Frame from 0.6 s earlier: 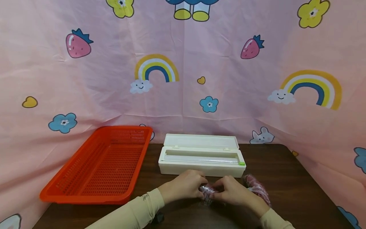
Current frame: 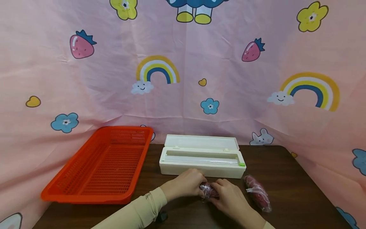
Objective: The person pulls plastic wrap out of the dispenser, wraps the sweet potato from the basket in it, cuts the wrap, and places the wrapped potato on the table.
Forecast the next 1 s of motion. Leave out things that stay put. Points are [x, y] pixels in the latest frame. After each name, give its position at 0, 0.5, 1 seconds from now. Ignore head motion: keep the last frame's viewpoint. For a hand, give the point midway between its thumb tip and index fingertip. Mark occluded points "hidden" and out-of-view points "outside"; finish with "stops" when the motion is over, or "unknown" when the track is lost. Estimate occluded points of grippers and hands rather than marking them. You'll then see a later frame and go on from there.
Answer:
plastic-wrapped sweet potato: [209, 191] [212, 190] [235, 189]
right hand: [204, 193] [209, 192] [230, 195]

